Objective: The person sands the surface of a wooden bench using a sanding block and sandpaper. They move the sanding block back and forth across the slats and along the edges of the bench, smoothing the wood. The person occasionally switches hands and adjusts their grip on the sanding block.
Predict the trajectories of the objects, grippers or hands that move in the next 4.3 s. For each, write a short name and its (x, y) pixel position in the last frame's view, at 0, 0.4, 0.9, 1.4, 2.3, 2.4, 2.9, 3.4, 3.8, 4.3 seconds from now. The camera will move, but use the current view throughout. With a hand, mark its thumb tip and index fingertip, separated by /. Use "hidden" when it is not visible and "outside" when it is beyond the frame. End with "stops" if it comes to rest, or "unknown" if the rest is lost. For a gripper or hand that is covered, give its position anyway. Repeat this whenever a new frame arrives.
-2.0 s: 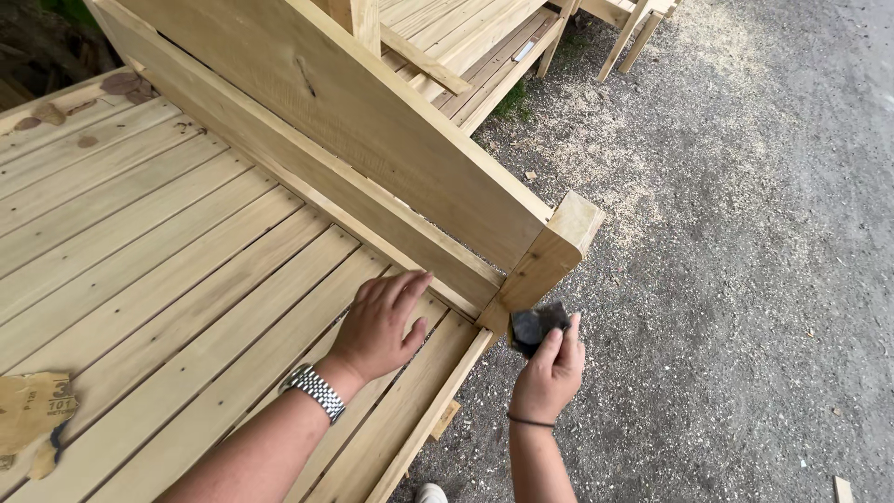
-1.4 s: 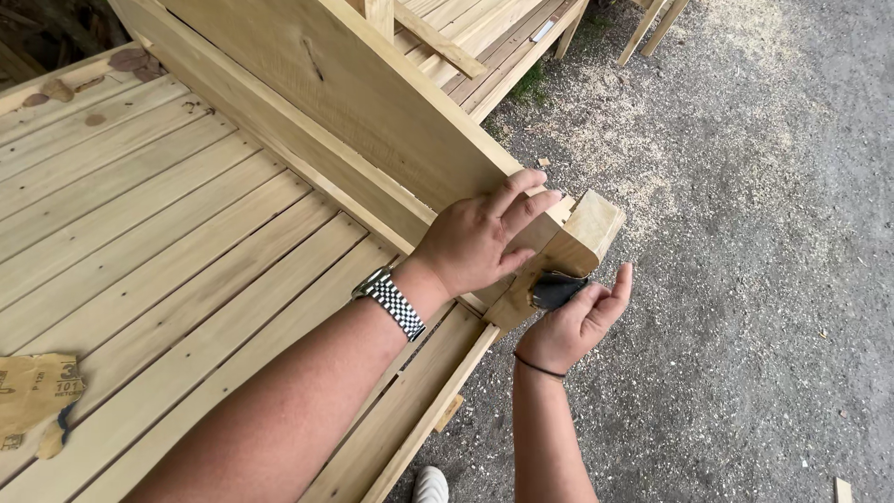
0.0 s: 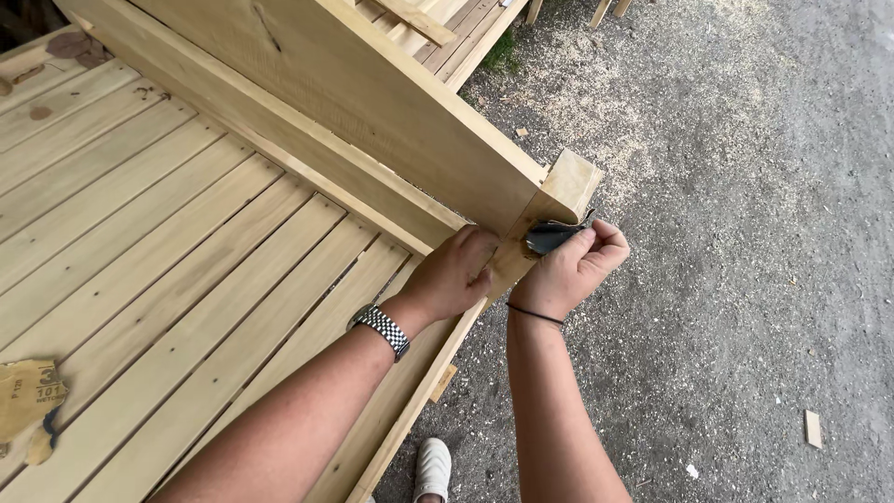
small dark folded sandpaper pad: (552, 238) (543, 247) (522, 271) (531, 266) (505, 310) (494, 313) (513, 276) (516, 250) (508, 256) (525, 230)
left hand: (489, 275)/(492, 242) (460, 284)/(472, 248) (399, 348)/(398, 283) (392, 375)/(398, 287) (450, 286)/(475, 306) (466, 295)/(481, 303) (442, 328)/(435, 314) (427, 334)/(424, 319) (437, 336)/(435, 320) (431, 350)/(419, 304)
right hand: (577, 247)/(578, 239) (567, 254)/(567, 248) (543, 273)/(546, 268) (553, 272)/(559, 267) (544, 297)/(545, 283) (533, 301)/(530, 286) (525, 291)/(517, 279) (522, 264)/(511, 245) (522, 286)/(508, 244) (531, 276)/(519, 232)

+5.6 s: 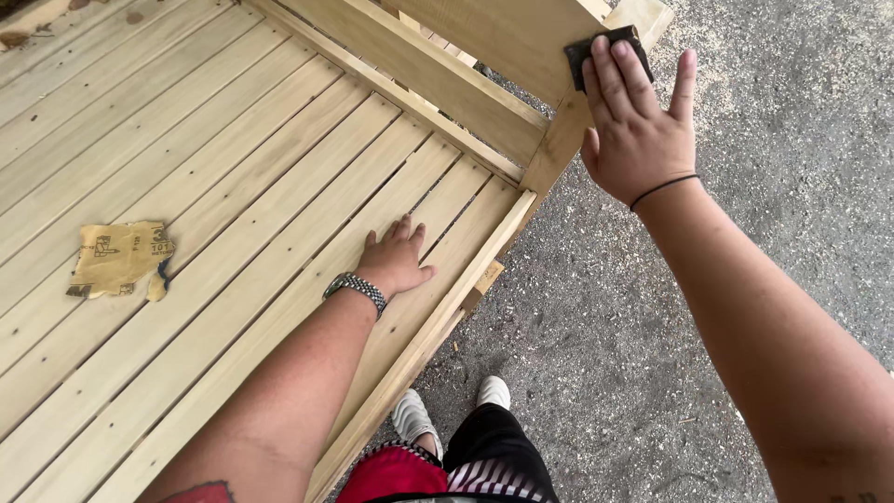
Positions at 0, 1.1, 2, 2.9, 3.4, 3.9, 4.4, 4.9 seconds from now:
small dark folded sandpaper pad: (606, 59) (539, 184) (537, 177) (535, 180) (516, 206) (469, 246) (466, 217) (487, 208)
left hand: (432, 273)/(420, 226) (446, 275)/(414, 239) (446, 277)/(416, 241) (481, 281)/(465, 246) (436, 281)/(417, 238) (460, 251)/(462, 217) (469, 253)/(463, 215) (478, 246)/(491, 221)
right hand: (589, 142)/(591, 82) (562, 220)/(536, 191) (564, 208)/(535, 176) (541, 203)/(526, 189) (505, 245)/(500, 213) (491, 241)/(483, 241) (533, 211)/(543, 204) (513, 215)/(539, 200)

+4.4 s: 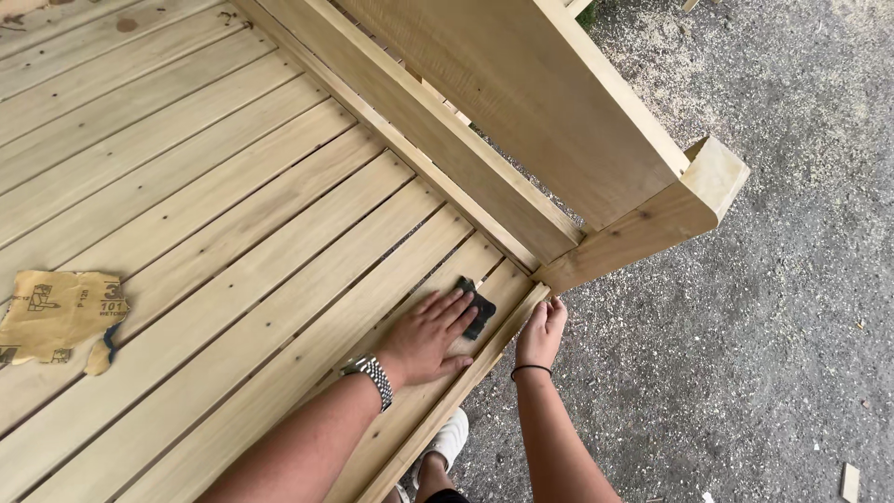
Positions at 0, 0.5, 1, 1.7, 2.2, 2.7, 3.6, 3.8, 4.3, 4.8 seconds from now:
small dark folded sandpaper pad: (472, 307) (494, 294) (488, 303) (508, 279) (503, 286) (488, 296) (436, 358) (427, 338) (513, 335) (525, 301)
left hand: (471, 350)/(469, 303) (480, 337)/(496, 307) (484, 337)/(495, 307) (512, 317)/(516, 290) (511, 326)/(507, 302) (498, 335)/(493, 309) (428, 388)/(443, 366) (427, 362)/(437, 345) (479, 390)/(490, 365) (404, 342)/(403, 295)
right hand: (541, 302)/(551, 292) (520, 305)/(548, 289) (534, 298)/(533, 308) (532, 298)/(538, 307) (530, 297)/(529, 315) (529, 296)/(534, 306) (523, 328)/(524, 322) (507, 352)/(499, 346) (516, 338)/(518, 317) (537, 347)/(511, 301)

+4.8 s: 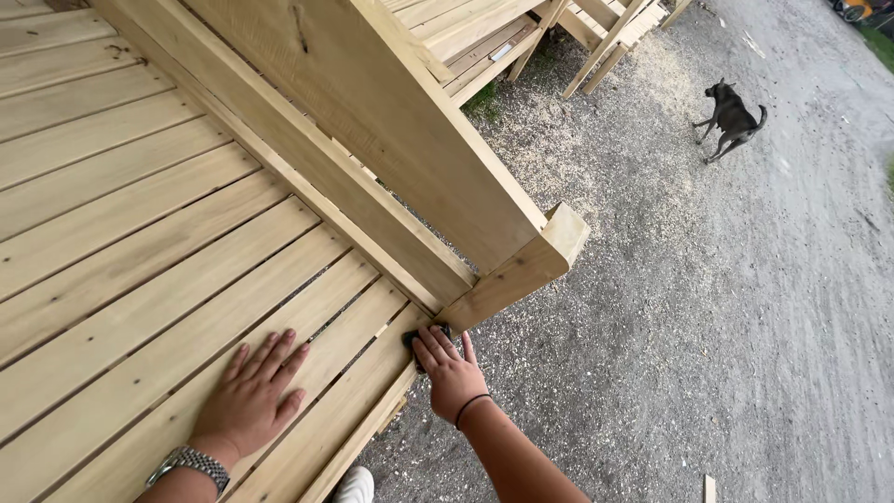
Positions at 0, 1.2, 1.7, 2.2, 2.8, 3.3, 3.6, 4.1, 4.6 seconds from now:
small dark folded sandpaper pad: (429, 344) (340, 345) (368, 305) (295, 311) (228, 402) (194, 366) (302, 246) (301, 245) (297, 257)
left hand: (301, 393)/(302, 343) (200, 400)/(186, 349) (187, 393)/(161, 347) (152, 384)/(101, 354) (144, 382)/(93, 354) (144, 380)/(89, 351) (147, 380)/(91, 350) (143, 382)/(93, 354) (136, 381)/(79, 354)
right hand: (439, 389)/(415, 344) (349, 379)/(333, 349) (342, 354)/(362, 314) (284, 369)/(294, 320) (252, 445)/(241, 394) (216, 409)/(216, 354) (273, 289)/(297, 241) (280, 289)/(299, 240) (269, 293)/(291, 260)

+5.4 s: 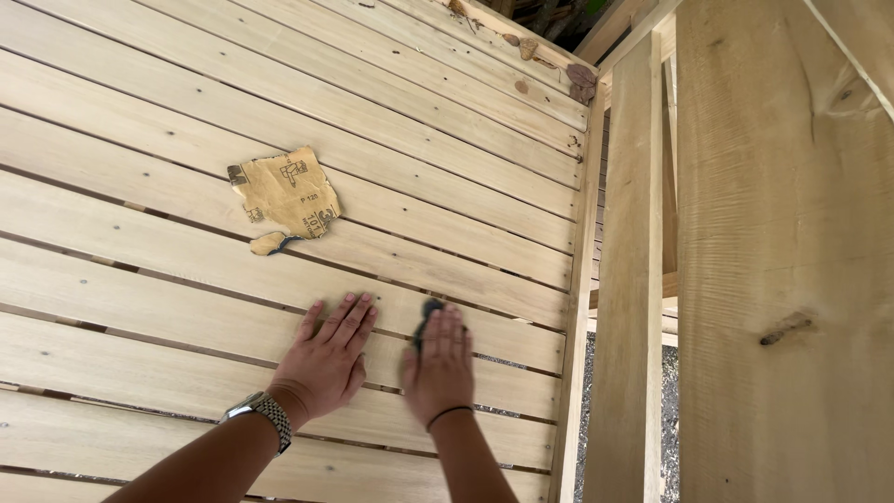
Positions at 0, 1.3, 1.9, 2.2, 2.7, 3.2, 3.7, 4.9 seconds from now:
small dark folded sandpaper pad: (430, 321) (495, 323) (406, 330) (537, 351) (511, 306) (466, 279) (402, 270) (411, 283)
left hand: (362, 357)/(372, 306) (364, 355)/(369, 303) (363, 355)/(369, 306) (348, 335)/(354, 285) (355, 298)/(359, 247) (346, 291)/(345, 244) (341, 290)/(353, 247) (349, 292)/(355, 244)
right hand: (420, 345)/(451, 315) (456, 330)/(500, 317) (401, 348)/(436, 321) (504, 351)/(543, 336) (480, 316)/(511, 291) (445, 300)/(475, 276) (395, 295)/(423, 265) (402, 307)/(430, 276)

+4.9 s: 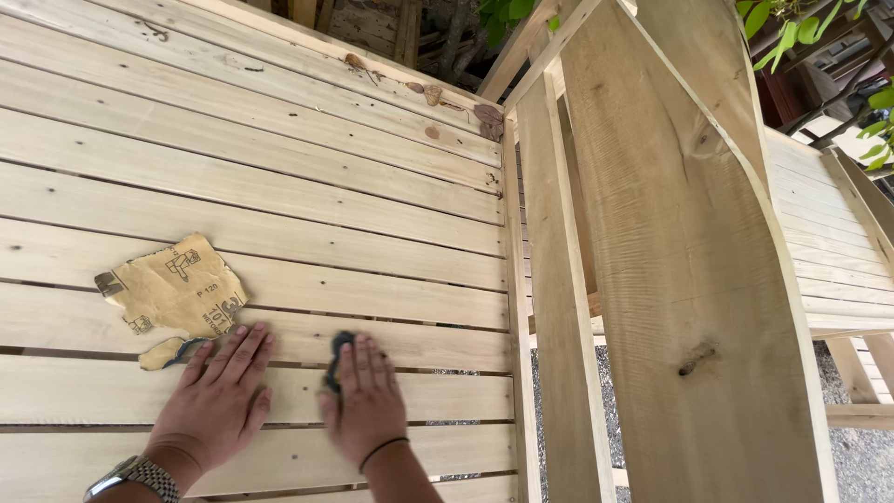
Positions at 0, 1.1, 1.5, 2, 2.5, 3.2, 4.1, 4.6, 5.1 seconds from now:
small dark folded sandpaper pad: (342, 359) (521, 401) (521, 410) (517, 356) (515, 342) (516, 331) (513, 328) (512, 315) (512, 305)
left hand: (268, 393)/(267, 337) (369, 379)/(378, 325) (372, 372)/(376, 317) (372, 370)/(374, 314) (364, 374)/(364, 323) (375, 363)/(383, 306) (378, 320)/(377, 272) (371, 300)/(358, 255) (372, 300)/(359, 255)
right hand: (335, 389)/(363, 346) (481, 410)/(532, 405) (482, 420)/(533, 407) (480, 371)/(528, 356) (486, 355)/(529, 340) (483, 343)/(527, 329) (484, 339)/(522, 323) (484, 326)/(520, 310) (482, 320)/(519, 301)

